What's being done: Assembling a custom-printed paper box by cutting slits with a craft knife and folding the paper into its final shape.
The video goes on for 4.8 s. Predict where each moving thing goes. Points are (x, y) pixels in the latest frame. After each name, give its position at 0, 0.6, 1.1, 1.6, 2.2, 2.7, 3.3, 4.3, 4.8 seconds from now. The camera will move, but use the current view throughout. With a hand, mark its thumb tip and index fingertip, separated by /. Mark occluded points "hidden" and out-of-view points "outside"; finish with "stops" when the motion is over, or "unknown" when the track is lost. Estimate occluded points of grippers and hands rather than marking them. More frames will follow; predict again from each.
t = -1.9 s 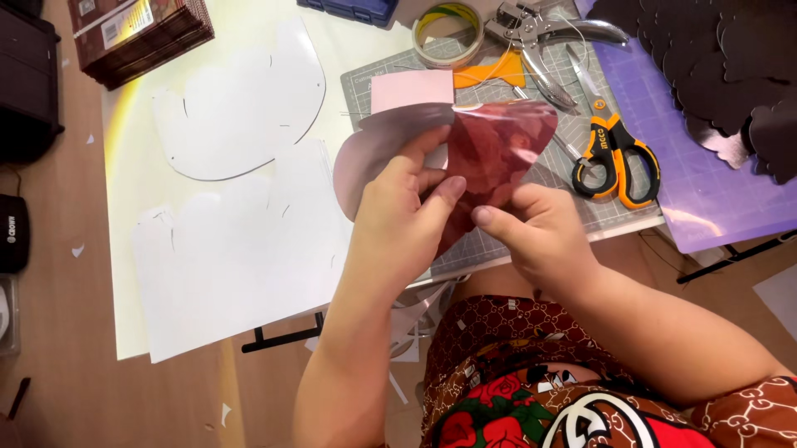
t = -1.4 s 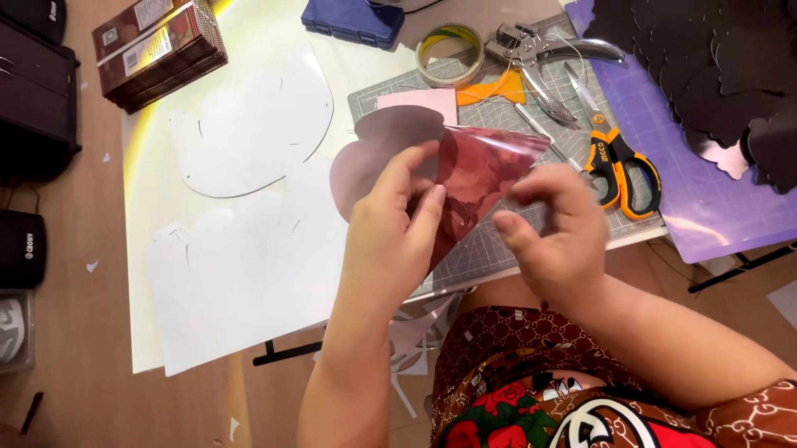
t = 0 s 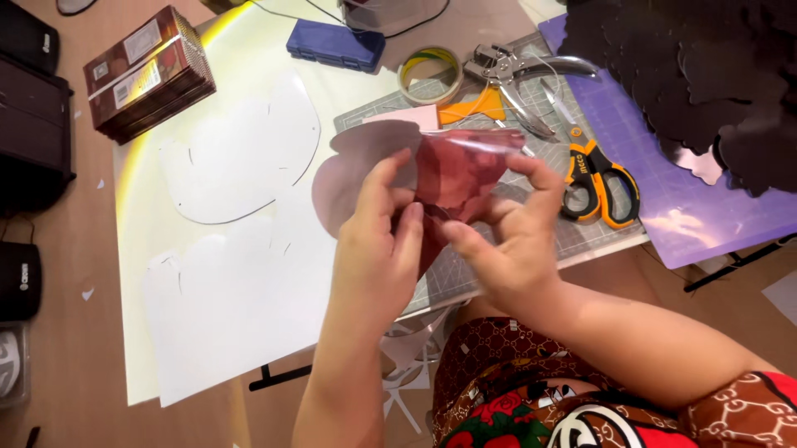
red foil and white paper cutout: (423, 182) (369, 178) (365, 179) (352, 186) stops
orange and black scissors: (587, 162) (587, 162) (582, 159) (582, 157) (632, 144) (606, 231) (604, 242) (624, 246) (635, 228)
tape roll with yellow-green core: (430, 77) (430, 77) (430, 77) (430, 72) (491, 66) (455, 204) (464, 233) (481, 235) (496, 232)
left hand: (411, 210)/(405, 156) (346, 178)/(361, 146) (317, 120)/(312, 121) (475, 82)/(472, 81) (490, 80)/(488, 58) (460, 193)/(465, 169) (478, 212)/(482, 194) (497, 214)/(503, 194) (506, 213)/(506, 207)
right hand: (455, 230)/(506, 172) (441, 228)/(458, 157) (587, 163)/(601, 146) (580, 191)/(597, 152) (616, 186)/(621, 139) (626, 263)/(584, 209) (639, 254)/(585, 218) (654, 254)/(600, 221) (668, 241)/(620, 203)

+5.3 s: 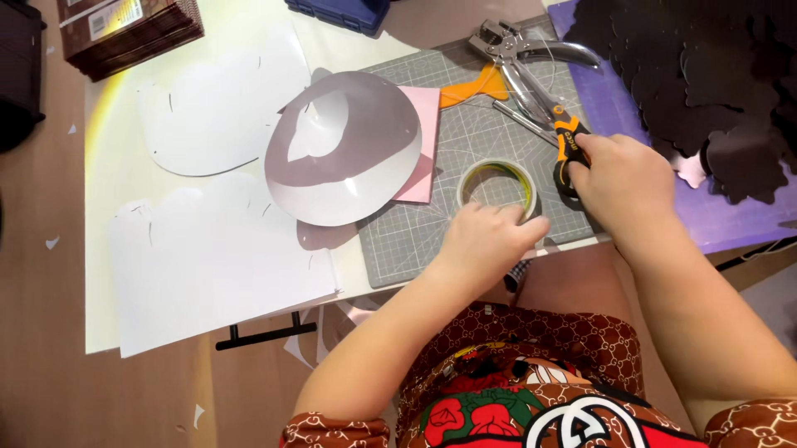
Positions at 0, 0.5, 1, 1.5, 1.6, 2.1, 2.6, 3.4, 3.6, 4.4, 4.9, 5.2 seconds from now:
red foil and white paper cutout: (342, 148) (342, 148) (342, 148) (306, 142) (345, 107) (409, 143) (396, 149) (412, 149) (415, 151) (415, 159) (425, 156) (427, 161)
small piece of tape: hidden (501, 174) (526, 166) (572, 153) (562, 149) (417, 151) (413, 138) (454, 185) (456, 194) (443, 212) (452, 214) hidden
left hand: (520, 234)/(528, 230) (489, 201)/(496, 175) (368, 114)/(309, 85) (338, 107)/(345, 123) (369, 141)/(367, 128) (418, 197)/(389, 136) (391, 195)/(397, 153) (418, 207)/(425, 205) (423, 215)/(427, 215) (443, 220)/(443, 225) (446, 218)/(445, 231) (446, 219)/(448, 230)
right hand: (582, 165)/(582, 145) (513, 177)/(509, 166) (532, 167)/(537, 166) (586, 167)/(585, 153) (569, 168)/(578, 150) (433, 174)/(428, 153) (435, 173)/(426, 141) (462, 193)/(463, 184) (467, 194)/(473, 194) (451, 202)/(461, 206) (453, 193)/(481, 186) (460, 211)/(467, 206)

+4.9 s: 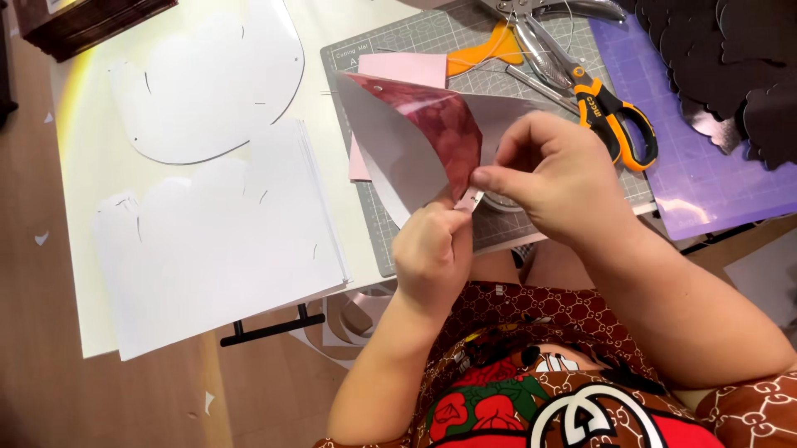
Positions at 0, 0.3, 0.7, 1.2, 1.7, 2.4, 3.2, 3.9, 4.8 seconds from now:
red foil and white paper cutout: (436, 134) (439, 140) (443, 132) (454, 135) stops
left hand: (465, 204)/(464, 218) (465, 205)/(468, 218) (464, 200)/(472, 203) (477, 206)/(489, 205) (486, 207)/(493, 204) (483, 203)/(491, 204) (485, 209)/(496, 207) (487, 215)/(495, 214) (490, 217)/(494, 221)
right hand: (471, 176)/(503, 167) (479, 196)/(487, 190) (486, 191)/(486, 187) (501, 201)/(502, 200) (508, 197)/(527, 210) (498, 193)/(507, 199) (514, 199)/(506, 205) (503, 210)/(501, 212) (498, 212)/(506, 220)

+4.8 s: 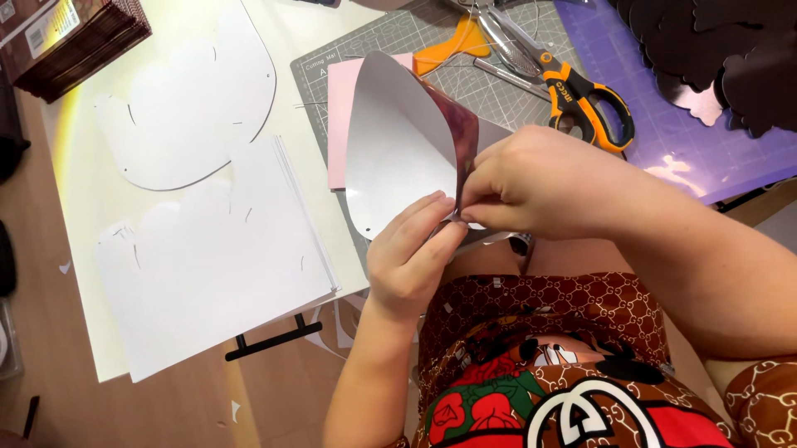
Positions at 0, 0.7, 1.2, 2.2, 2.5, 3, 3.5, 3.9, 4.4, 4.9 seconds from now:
red foil and white paper cutout: (418, 143) (418, 146) (420, 147) (416, 140) (410, 153) (425, 150) (428, 148) (429, 152) stops
left hand: (455, 220)/(459, 223) (452, 224)/(457, 229) (448, 225)/(452, 230) (429, 229)/(387, 199) (433, 234)/(407, 214) (451, 232)/(452, 227) (460, 230)/(465, 234) (464, 228)/(465, 236) (454, 231)/(460, 233) (455, 233)/(464, 232)
right hand: (466, 213)/(476, 219) (465, 219)/(472, 222) (466, 220)/(470, 220) (451, 242)/(447, 224) (467, 253)/(464, 234) (468, 221)/(471, 221) (479, 227)/(479, 231) (478, 228)/(493, 229) (475, 232)/(468, 229) (458, 245)/(483, 228)

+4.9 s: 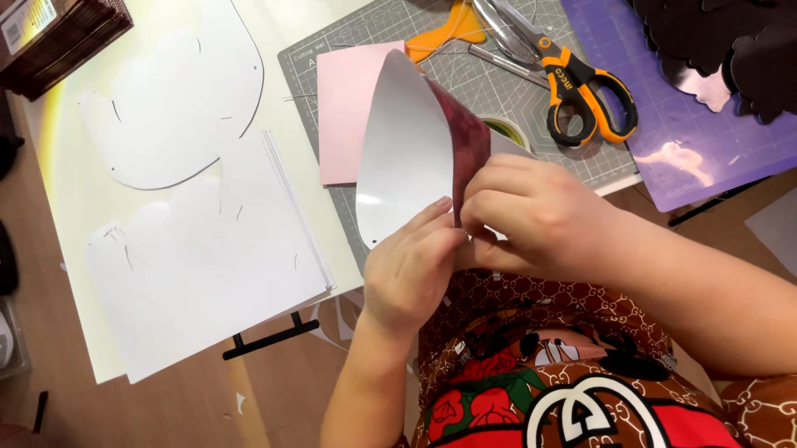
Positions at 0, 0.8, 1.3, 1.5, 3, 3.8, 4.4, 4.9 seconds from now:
red foil and white paper cutout: (423, 149) (435, 144) (435, 140) (436, 145) stops
left hand: (449, 231)/(458, 230) (443, 214)/(444, 207) (454, 216)/(458, 214) (454, 224)/(464, 232) (467, 241)/(470, 241) (477, 244)/(483, 244) (482, 245)/(486, 245) (483, 236)/(488, 236)
right hand: (452, 244)/(478, 226) (482, 198)/(476, 197) (482, 202)/(474, 203) (487, 217)/(486, 220) (485, 226)/(499, 230) (509, 221)/(536, 228) (504, 228)/(513, 229) (501, 214)/(521, 224)

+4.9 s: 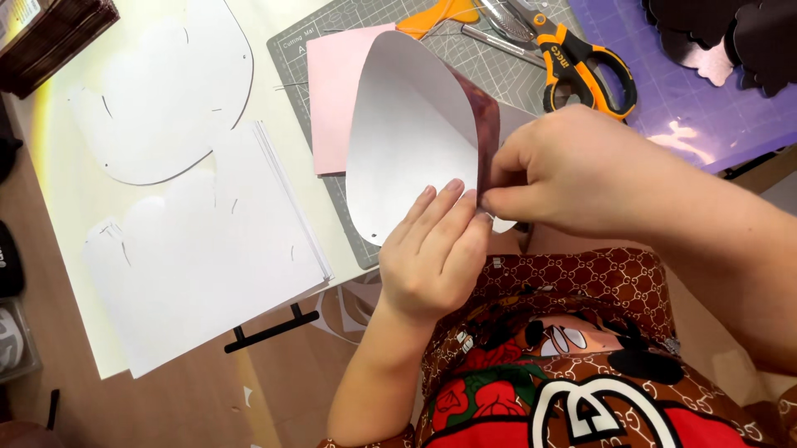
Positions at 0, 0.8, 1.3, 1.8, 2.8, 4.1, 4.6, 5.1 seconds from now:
red foil and white paper cutout: (428, 131) (309, 144) (319, 144) (324, 141) (331, 142) (363, 123) (368, 121) (375, 114)
left hand: (477, 220)/(483, 221) (373, 207)/(380, 207) (384, 194)/(389, 201) (387, 196)/(394, 201) (398, 209)/(407, 211) (380, 193)/(352, 169) (373, 187)/(355, 160) (392, 172)/(386, 170)
right hand: (496, 198)/(517, 208) (397, 178)/(416, 191) (408, 181)/(426, 186) (413, 177)/(433, 187) (428, 183)/(436, 195) (402, 182)/(399, 175) (416, 163)/(396, 128) (411, 165)/(408, 163)

